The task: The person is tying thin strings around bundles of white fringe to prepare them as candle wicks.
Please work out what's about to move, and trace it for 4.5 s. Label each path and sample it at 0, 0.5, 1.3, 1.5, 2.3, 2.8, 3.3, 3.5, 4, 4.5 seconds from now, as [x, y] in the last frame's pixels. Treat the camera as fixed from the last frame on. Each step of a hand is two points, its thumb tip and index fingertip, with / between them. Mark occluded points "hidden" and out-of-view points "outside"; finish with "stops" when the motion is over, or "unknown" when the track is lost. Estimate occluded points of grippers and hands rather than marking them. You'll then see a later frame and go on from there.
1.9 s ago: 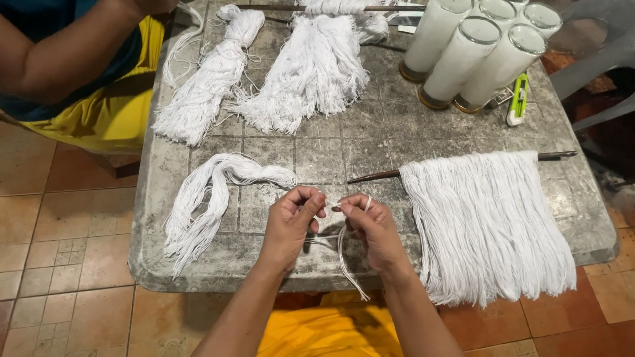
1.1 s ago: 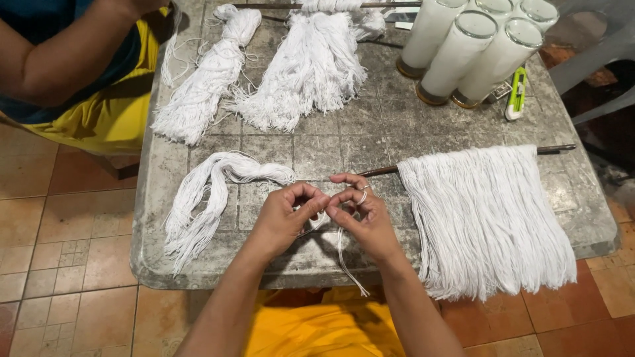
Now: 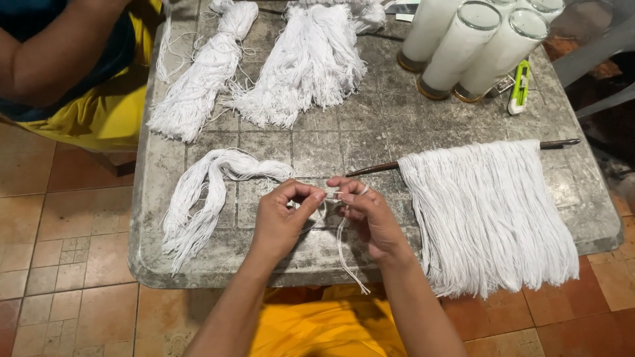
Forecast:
small bunch of thin white strings: [339, 218] [340, 220] [334, 210] [333, 212] [314, 175] [319, 227] [368, 193] [390, 191] [357, 225] [335, 229]
left hand: [322, 196]/[322, 195] [327, 212]/[329, 214] [329, 216]/[322, 214] [335, 219]/[307, 201] [256, 181]/[261, 172] [257, 184]/[267, 170] [317, 212]/[328, 189] [285, 204]/[298, 191] [251, 214]/[253, 211] [267, 241]/[263, 240]
right hand: [341, 196]/[341, 198] [335, 198]/[342, 197] [358, 185]/[324, 170] [355, 189]/[329, 177] [285, 194]/[295, 184] [294, 253]/[298, 249] [330, 201]/[335, 187] [371, 183]/[375, 171] [304, 228]/[309, 211] [282, 239]/[286, 227]

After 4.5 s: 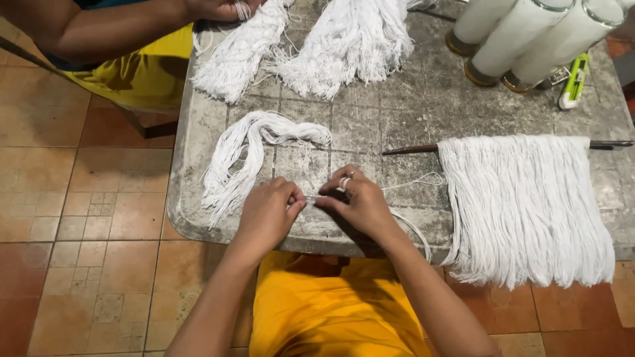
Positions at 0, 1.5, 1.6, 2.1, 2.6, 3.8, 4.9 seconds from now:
small bunch of thin white strings: [372, 201] [347, 189] [364, 185] [443, 171] [452, 173] [431, 188] [356, 198]
left hand: [303, 206]/[299, 205] [320, 191]/[316, 191] [348, 195]/[346, 168] [316, 182]/[324, 183] [292, 173]/[290, 170] [265, 147]/[259, 145] [352, 179]/[341, 166]
right hand: [318, 206]/[322, 195] [319, 205]/[318, 198] [329, 196]/[330, 187] [446, 137]/[448, 142] [458, 139]/[462, 143] [407, 179]/[413, 178] [352, 196]/[352, 191]

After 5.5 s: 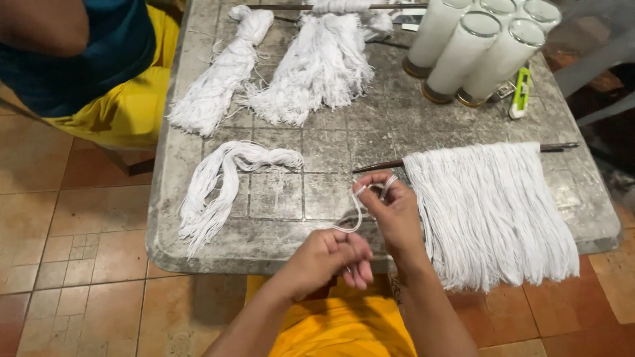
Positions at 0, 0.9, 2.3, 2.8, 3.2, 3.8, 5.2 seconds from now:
small bunch of thin white strings: [357, 213] [342, 219] [341, 218] [339, 221] [340, 221] [340, 223] [336, 219]
left hand: [362, 240]/[363, 246] [351, 199]/[353, 194] [334, 199]/[329, 197] [327, 189]/[307, 179] [309, 186]/[316, 180] [336, 205]/[332, 203] [330, 196]/[329, 196]
right hand: [355, 190]/[359, 188] [363, 192]/[360, 200] [355, 195]/[353, 202] [344, 205]/[343, 205] [350, 199]/[348, 200] [341, 207]/[340, 196] [334, 202]/[333, 199]

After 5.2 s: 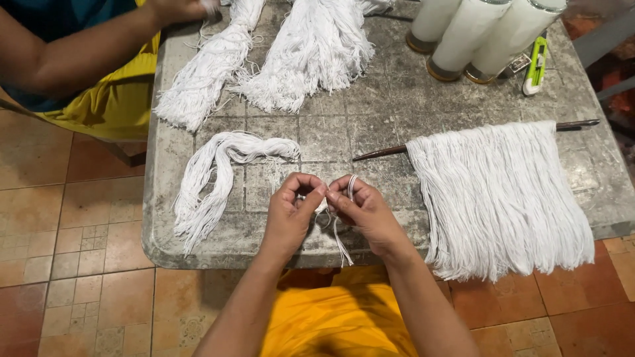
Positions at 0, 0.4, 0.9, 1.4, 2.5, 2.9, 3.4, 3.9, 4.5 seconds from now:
small bunch of thin white strings: [332, 213] [332, 211] [336, 213] [333, 213] [352, 201] [366, 195] [395, 188] [318, 164] [363, 303]
left hand: [325, 190]/[324, 190] [316, 183]/[318, 186] [322, 183]/[321, 187] [330, 189]/[326, 191] [344, 209]/[340, 224] [284, 220]/[273, 211] [287, 188]/[287, 178] [263, 162]/[270, 149] [263, 163]/[271, 142]
right hand: [329, 196]/[329, 192] [333, 196]/[332, 196] [335, 194]/[332, 193] [340, 200]/[335, 205] [386, 167]/[356, 143] [400, 160]/[372, 138] [438, 139]/[427, 146] [285, 163]/[292, 160] [368, 313]/[373, 321]

